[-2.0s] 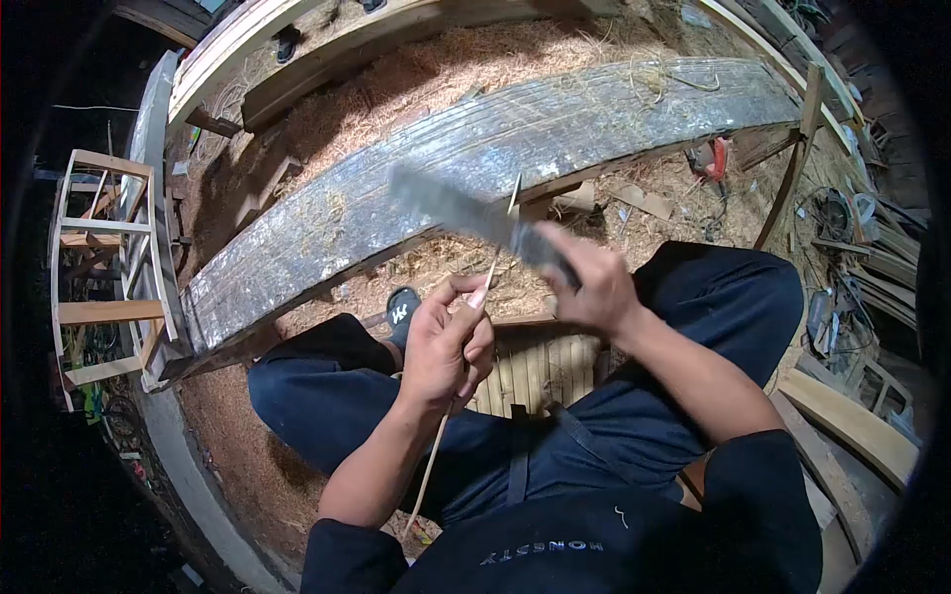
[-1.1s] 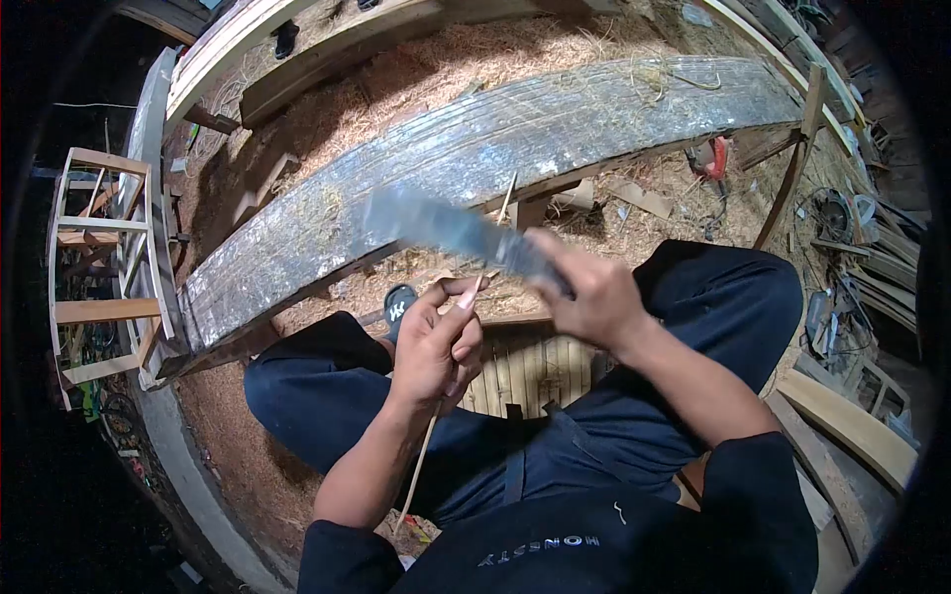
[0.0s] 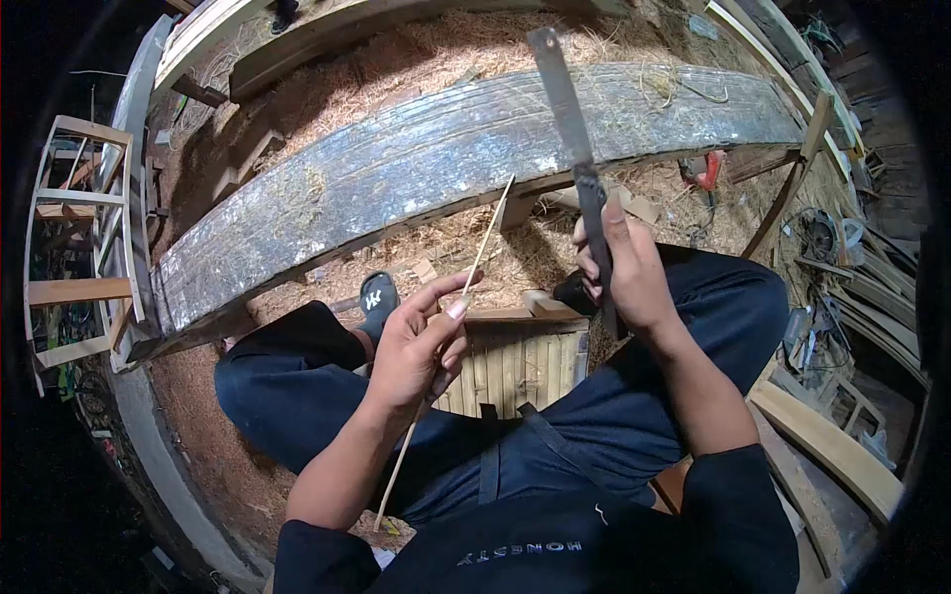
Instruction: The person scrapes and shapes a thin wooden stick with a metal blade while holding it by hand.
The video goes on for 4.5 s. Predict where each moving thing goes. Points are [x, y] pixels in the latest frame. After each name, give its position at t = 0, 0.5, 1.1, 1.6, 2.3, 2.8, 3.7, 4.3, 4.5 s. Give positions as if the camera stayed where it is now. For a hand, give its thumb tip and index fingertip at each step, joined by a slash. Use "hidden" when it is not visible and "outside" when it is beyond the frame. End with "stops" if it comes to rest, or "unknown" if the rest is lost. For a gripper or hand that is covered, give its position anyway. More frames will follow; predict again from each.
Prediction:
metal cleaver with dark handle: [578, 153] [461, 228] [472, 199] [461, 207] [428, 281] [435, 263] [553, 217] [449, 223] [436, 265]
thin wooden stick: [443, 350] [440, 346] [426, 340] stops
left hand: [462, 302]/[474, 278] [459, 295]/[469, 262] [445, 288]/[465, 270] [437, 294]/[462, 280] [428, 292]/[447, 295] [430, 294]/[452, 268] [443, 296]/[457, 266] [445, 295]/[461, 273] [441, 295]/[454, 268]
right hand: [611, 201]/[580, 244] [508, 289]/[524, 281] [508, 265]/[532, 255] [494, 272]/[526, 263] [476, 322]/[509, 292] [491, 296]/[517, 280] [549, 230]/[546, 185] [500, 282]/[482, 224] [500, 301]/[464, 254]

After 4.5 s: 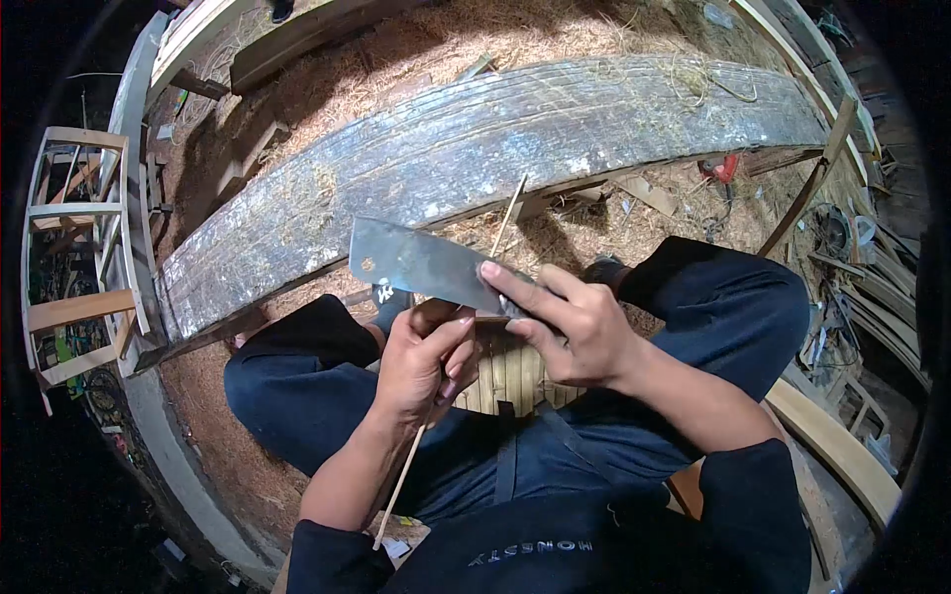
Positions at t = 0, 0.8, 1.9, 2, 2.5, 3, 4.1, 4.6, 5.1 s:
metal cleaver with dark handle: [461, 276] [467, 253] [516, 199] [499, 227] [462, 300] [469, 255] [469, 271] [477, 275] [481, 259]
thin wooden stick: [447, 359] [443, 359] [463, 357] [463, 355] [466, 350] [466, 339] [468, 358] [471, 347] [473, 349]
left hand: [467, 308]/[478, 276] [469, 310]/[477, 270] [485, 302]/[489, 267] [487, 301]/[493, 272] [483, 314]/[487, 278] [489, 298]/[502, 293] [486, 299]/[496, 297] [493, 295]/[500, 294] [497, 294]/[508, 277]
right hand: [529, 314]/[493, 267] [527, 305]/[501, 250] [566, 259]/[557, 221] [553, 276]/[543, 243] [515, 343]/[505, 308] [523, 295]/[518, 268] [524, 308]/[520, 281] [528, 313]/[530, 285] [536, 291]/[542, 266]

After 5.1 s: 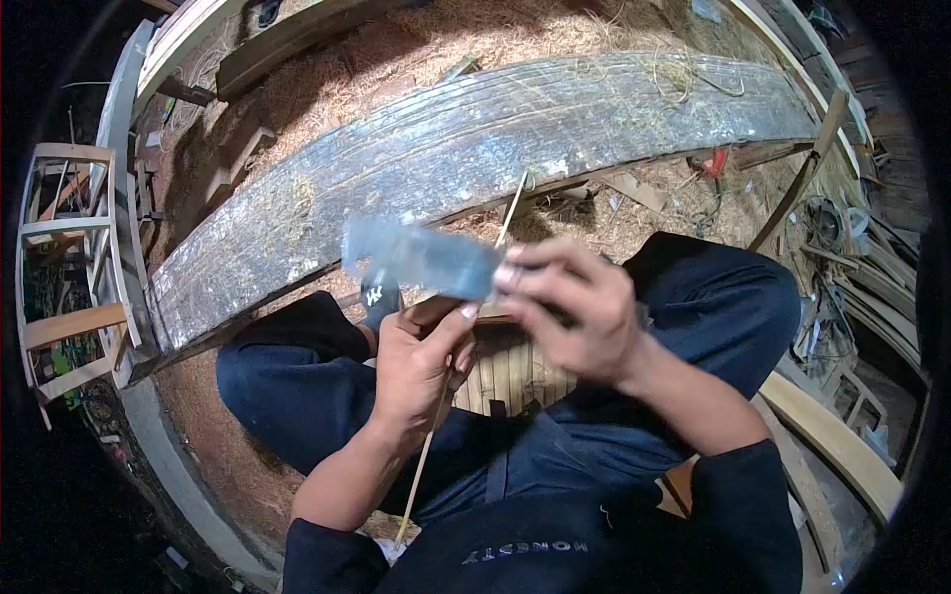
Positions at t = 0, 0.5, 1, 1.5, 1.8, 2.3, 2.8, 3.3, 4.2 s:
metal cleaver with dark handle: [456, 267] [456, 266] [470, 238] [604, 154] [566, 182] [458, 230] [468, 206] [469, 200] [446, 247]
left hand: [474, 302]/[487, 283] [471, 301]/[481, 282] [471, 303]/[482, 280] [462, 306]/[474, 279] [461, 300]/[474, 269] [478, 286]/[490, 266] [469, 282]/[490, 264] [465, 286]/[483, 257] [466, 292]/[482, 260]
right hand: [513, 298]/[518, 273] [511, 302]/[510, 281] [520, 274]/[525, 248] [623, 179]/[613, 172] [554, 197]/[542, 172] [513, 263]/[509, 239] [510, 244]/[511, 224] [512, 231]/[521, 215] [493, 273]/[498, 260]

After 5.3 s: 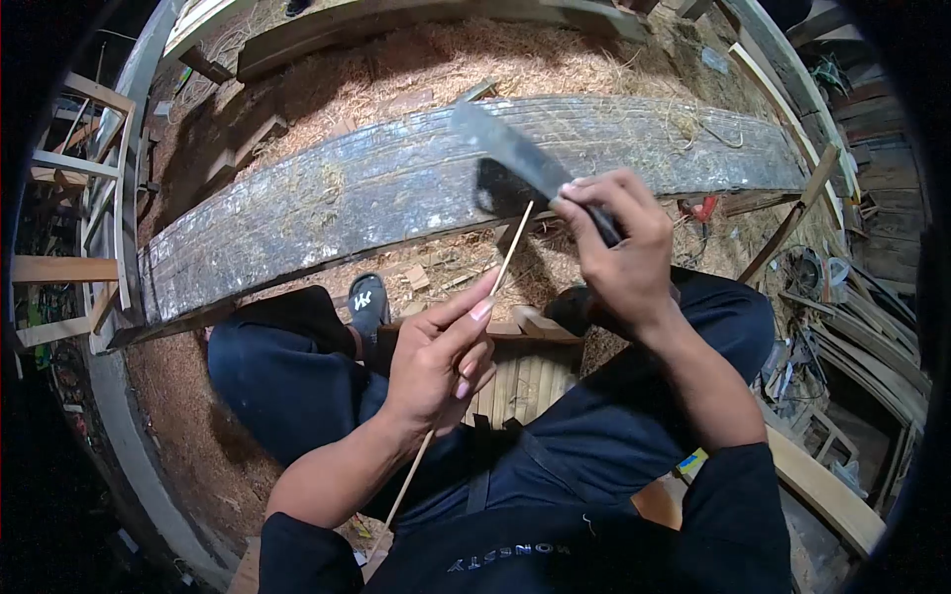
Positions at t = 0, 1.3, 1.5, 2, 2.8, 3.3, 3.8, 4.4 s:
metal cleaver with dark handle: [541, 172] [535, 186] [536, 185] [519, 202] [517, 199] [512, 204] [523, 196] [508, 221]
thin wooden stick: [459, 365] [446, 350] [451, 342] [432, 341] [430, 333] stops
left hand: [484, 308]/[499, 274] [474, 296]/[476, 266] [473, 331]/[478, 293] [450, 330]/[458, 289] [443, 312]/[451, 292] [446, 310]/[457, 301] [445, 310]/[458, 310] [443, 309]/[455, 311]
right hand: [561, 210]/[571, 199] [564, 217]/[552, 159] [567, 216]/[553, 159] [552, 231]/[536, 172] [548, 228]/[532, 168] [544, 236]/[531, 175] [552, 237]/[539, 172] [544, 249]/[525, 189]

